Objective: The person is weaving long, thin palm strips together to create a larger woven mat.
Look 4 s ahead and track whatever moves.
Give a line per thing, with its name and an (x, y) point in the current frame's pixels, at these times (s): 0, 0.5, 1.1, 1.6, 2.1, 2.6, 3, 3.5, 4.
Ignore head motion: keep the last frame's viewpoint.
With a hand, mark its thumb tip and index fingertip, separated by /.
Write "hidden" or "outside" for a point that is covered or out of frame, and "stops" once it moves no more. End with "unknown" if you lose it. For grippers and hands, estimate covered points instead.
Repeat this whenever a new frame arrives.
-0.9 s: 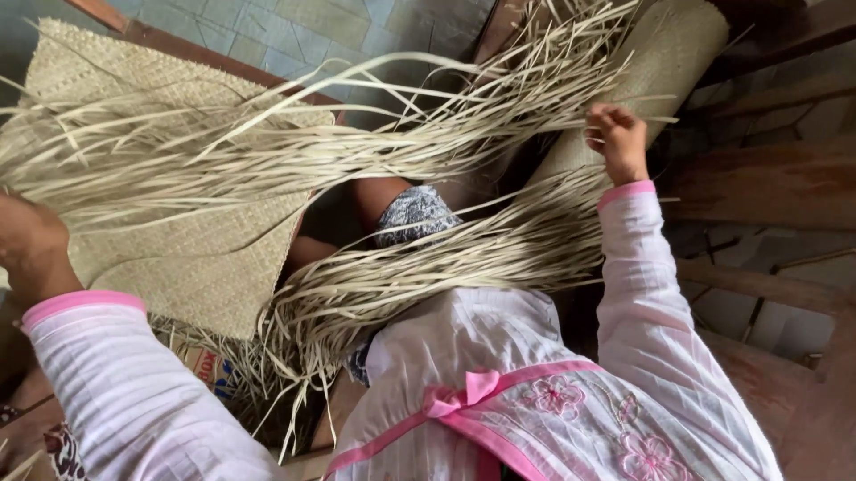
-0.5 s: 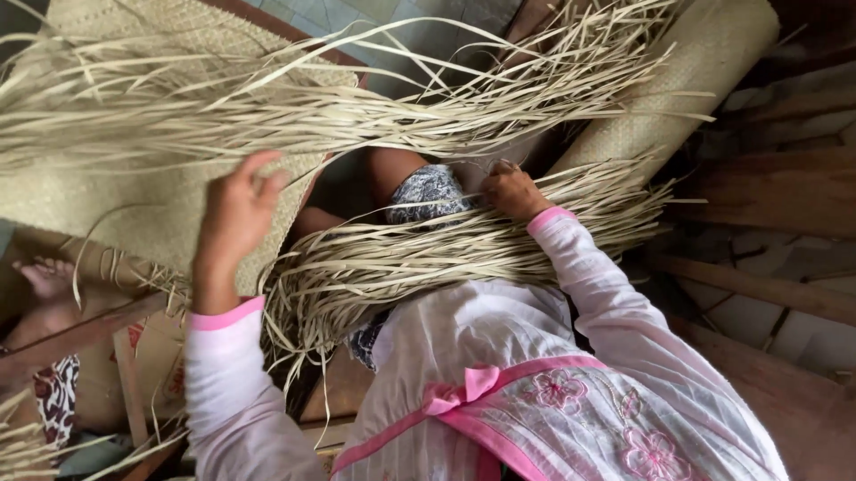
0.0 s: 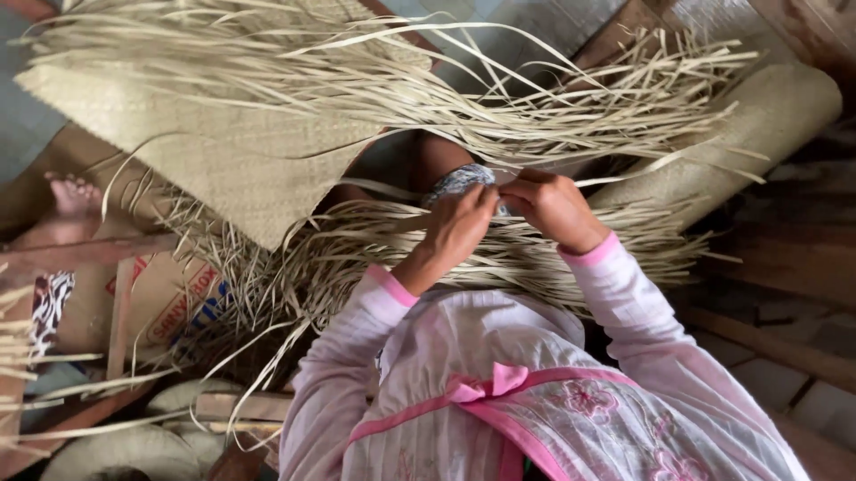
flat wooden scraper: hidden (209, 273) (137, 232) (430, 276) (454, 192) (422, 153) (311, 119) (220, 117) (312, 135)
long thin palm strip: (500, 195) (512, 183) (174, 178) (417, 161) (442, 187) (354, 158) (373, 175) (491, 114) (439, 117)
left hand: (498, 202)/(496, 198) (255, 200)/(263, 205) (148, 222)/(129, 191) (451, 285)/(453, 266) (467, 186)/(451, 202) (435, 151)/(427, 172) (321, 117)/(327, 144) (215, 92)/(250, 110) (303, 92)/(332, 167)
right hand: (505, 201)/(503, 196) (779, 177)/(782, 166) (512, 173)/(505, 172) (466, 194)/(465, 193) (465, 221)/(468, 228) (462, 222)/(464, 232) (539, 237)/(537, 236) (522, 174)/(524, 170) (398, 213)/(385, 167)

